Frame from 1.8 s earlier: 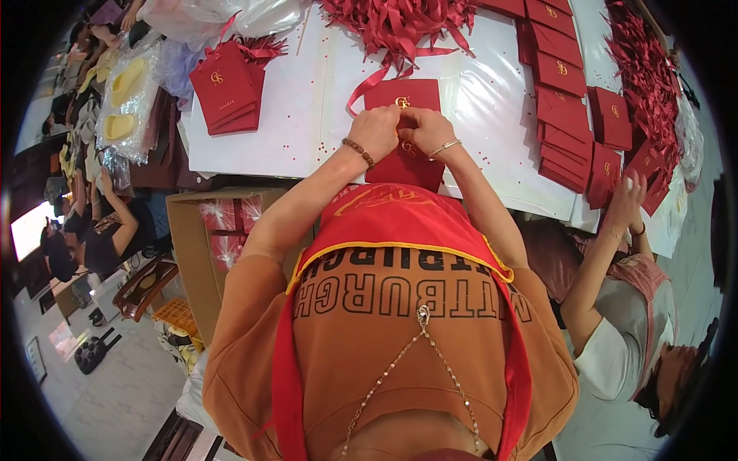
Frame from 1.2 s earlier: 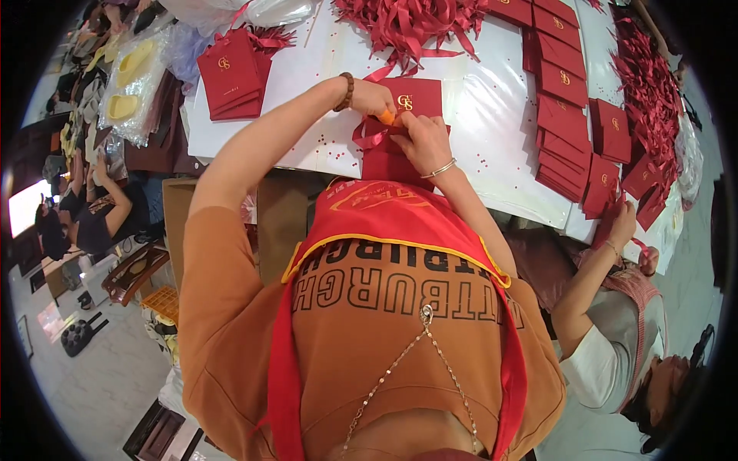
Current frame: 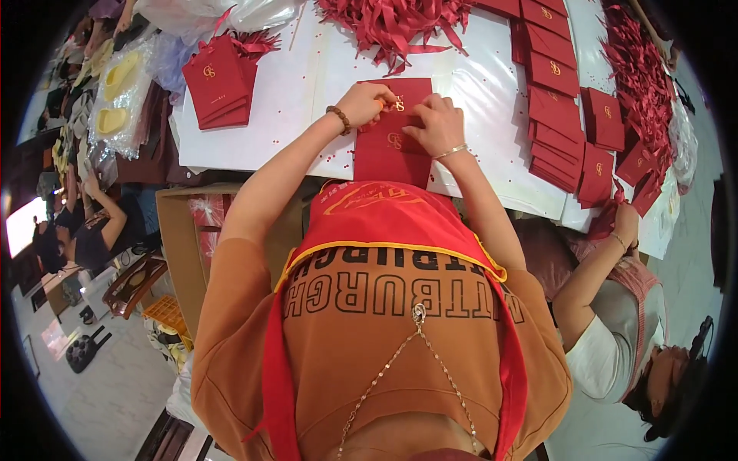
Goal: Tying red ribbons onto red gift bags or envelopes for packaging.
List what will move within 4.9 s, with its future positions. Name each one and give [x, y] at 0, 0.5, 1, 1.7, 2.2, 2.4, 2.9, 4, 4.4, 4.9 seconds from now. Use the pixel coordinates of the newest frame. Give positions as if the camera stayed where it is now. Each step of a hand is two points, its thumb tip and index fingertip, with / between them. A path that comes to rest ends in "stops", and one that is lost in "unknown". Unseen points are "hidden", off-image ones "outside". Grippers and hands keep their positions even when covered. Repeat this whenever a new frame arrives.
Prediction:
red satin ribbon: [367, 123] [351, 120] [355, 119] [352, 124] [355, 116] [356, 115] [357, 118] [355, 115] [353, 118] [362, 140]
left hand: [377, 104]/[394, 101] [408, 114]/[414, 102] [406, 128]/[407, 125] [407, 119]/[409, 108] [407, 124]/[406, 120] [408, 124]/[407, 122] [407, 127]/[409, 117] [406, 126]/[409, 119] [406, 130]/[408, 120] [403, 120]/[396, 123]
right hand: [408, 129]/[413, 113] [421, 130]/[427, 121] [421, 133]/[426, 122] [420, 131]/[425, 123] [419, 132]/[425, 122] [419, 130]/[423, 119] [422, 132]/[421, 121] [418, 132]/[418, 123] [418, 135]/[417, 126] [414, 138]/[411, 128]

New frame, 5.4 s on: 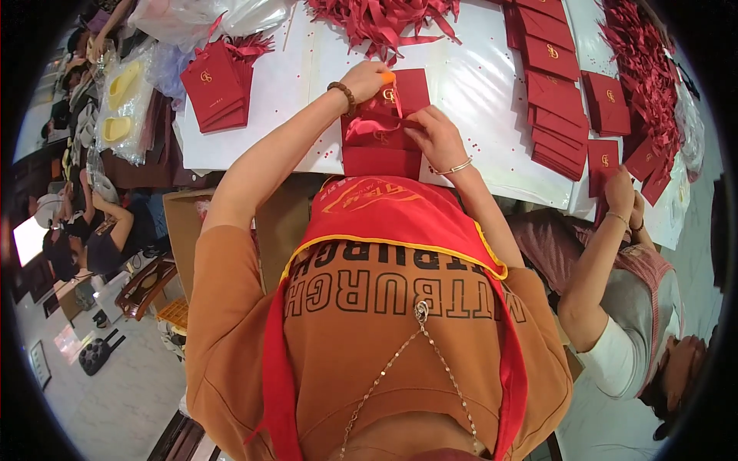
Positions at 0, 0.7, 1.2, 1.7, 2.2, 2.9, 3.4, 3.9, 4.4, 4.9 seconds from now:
red gift bag with gold logo: [382, 144] [377, 146] [376, 142] [389, 117] [393, 135] [393, 134] [391, 135] [392, 140] stops
red satin ribbon: [362, 126] [357, 136] [369, 117] [383, 64] [397, 83] [394, 77] [392, 77] [394, 76] [397, 73] [398, 70]
red satin ribbon: hidden hidden hidden hidden [387, 52] [280, 53] [323, 127] [342, 90] [322, 111] [319, 114]
left hand: [392, 76]/[390, 84] [397, 81]/[399, 89] [365, 35]/[373, 38] [379, 102]/[388, 95] [386, 67]/[377, 66] [235, 93]/[252, 72] [342, 93]/[346, 90] [371, 113]/[372, 108] [374, 109]/[374, 105] [381, 114]/[383, 109]
right hand: [410, 132]/[409, 121] [401, 135]/[404, 119] [403, 137]/[402, 117] [420, 101]/[419, 85] [423, 117]/[426, 105] [414, 123]/[416, 109] [397, 114]/[395, 104] [390, 118]/[391, 102] stops

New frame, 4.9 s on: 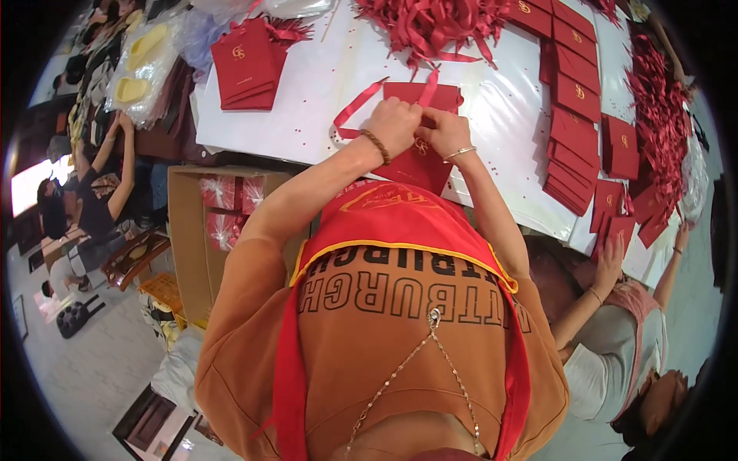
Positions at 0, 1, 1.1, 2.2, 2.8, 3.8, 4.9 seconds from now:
red satin ribbon: [347, 112] [349, 140] [365, 141] [384, 126] [377, 113] [379, 109] [388, 106]
left hand: [408, 123]/[411, 118] [405, 112]/[401, 113] [408, 104]/[405, 107] [410, 108]/[417, 105] [425, 130]/[427, 126] [423, 129]/[423, 123] [431, 131]/[433, 117]
right hand: [417, 129]/[417, 113] [406, 137]/[410, 125] [405, 136]/[409, 125] [433, 136]/[438, 118] [434, 135]/[440, 124] stops

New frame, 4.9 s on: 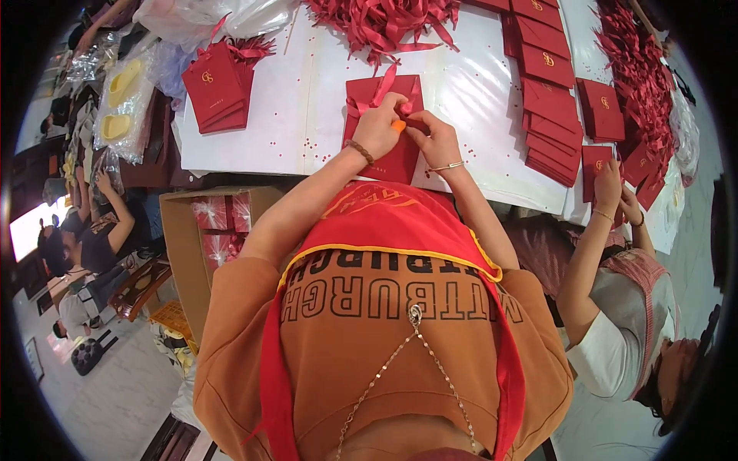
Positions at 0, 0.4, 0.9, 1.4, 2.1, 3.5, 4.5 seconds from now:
red gift bag with gold logo: [386, 151] [374, 149] [371, 149] [371, 147] [369, 147] [267, 91] [223, 87]
red satin ribbon: [386, 81] [374, 79] [373, 73] [371, 84] [387, 107] hidden hidden
red satin ribbon: [356, 106] [377, 137] [371, 132] [364, 115] [347, 151] hidden hidden
left hand: [402, 124]/[402, 109] [391, 118]/[386, 118] [393, 103]/[391, 108] [347, 115]/[344, 111] [388, 92]/[378, 95] [248, 92]/[233, 81] [205, 89]/[196, 88]
right hand: [409, 129]/[410, 117] [400, 134]/[402, 123] [399, 135]/[401, 124] [400, 134]/[404, 120] [397, 134]/[400, 122] [303, 77]/[320, 57] [256, 116]/[256, 90]

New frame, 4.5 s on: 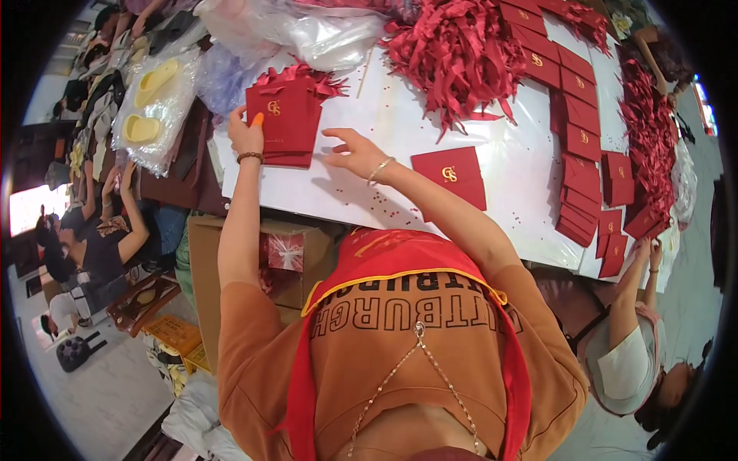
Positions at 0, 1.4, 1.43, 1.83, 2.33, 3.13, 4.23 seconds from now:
red gift bag with gold logo: [450, 183] [450, 183] [450, 183] [454, 187] [438, 208] [444, 211] [447, 216]
red satin ribbon: hidden [388, 189] [389, 193] [390, 195] [379, 212] [386, 216] [388, 213]
left hand: [256, 114]/[245, 111] [375, 167]/[369, 166] [380, 159]/[374, 159] [398, 130]/[402, 124] [413, 171]/[413, 166] [424, 174]/[424, 170] [429, 176]/[423, 178]
right hand: [328, 161]/[326, 131] [399, 144]/[388, 144] [396, 148]/[385, 148] [404, 177]/[407, 156] [425, 188]/[438, 168] [432, 187]/[432, 170] [435, 193]/[440, 183]

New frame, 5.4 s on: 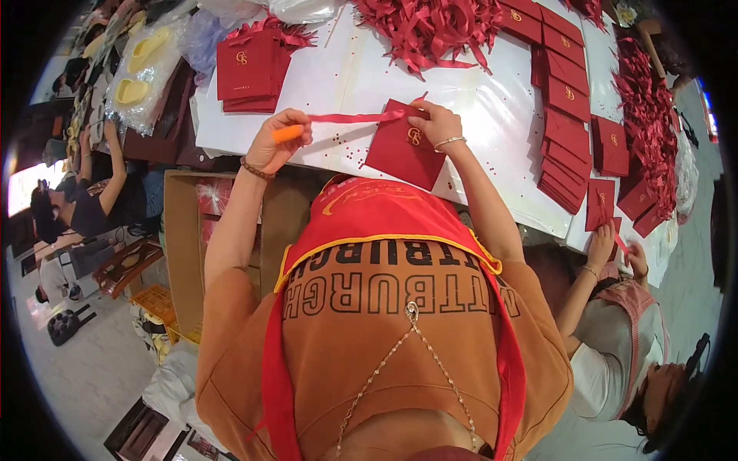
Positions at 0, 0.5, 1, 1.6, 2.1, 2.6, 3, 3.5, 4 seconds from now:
red satin ribbon: [349, 118] [379, 116] [395, 112] [370, 110] [369, 117] stops
left hand: [297, 129]/[308, 111] [384, 87]/[386, 86] [405, 105]/[405, 96] [416, 117]/[423, 113] [408, 128]/[411, 126] [411, 126]/[413, 123] [412, 128]/[414, 121] [415, 128]/[416, 120] [413, 127]/[418, 115]
right hand: [411, 118]/[413, 107] [390, 125]/[394, 114] [419, 134]/[426, 124] [420, 135]/[425, 124] [421, 135]/[426, 126] [422, 132]/[423, 125] stops

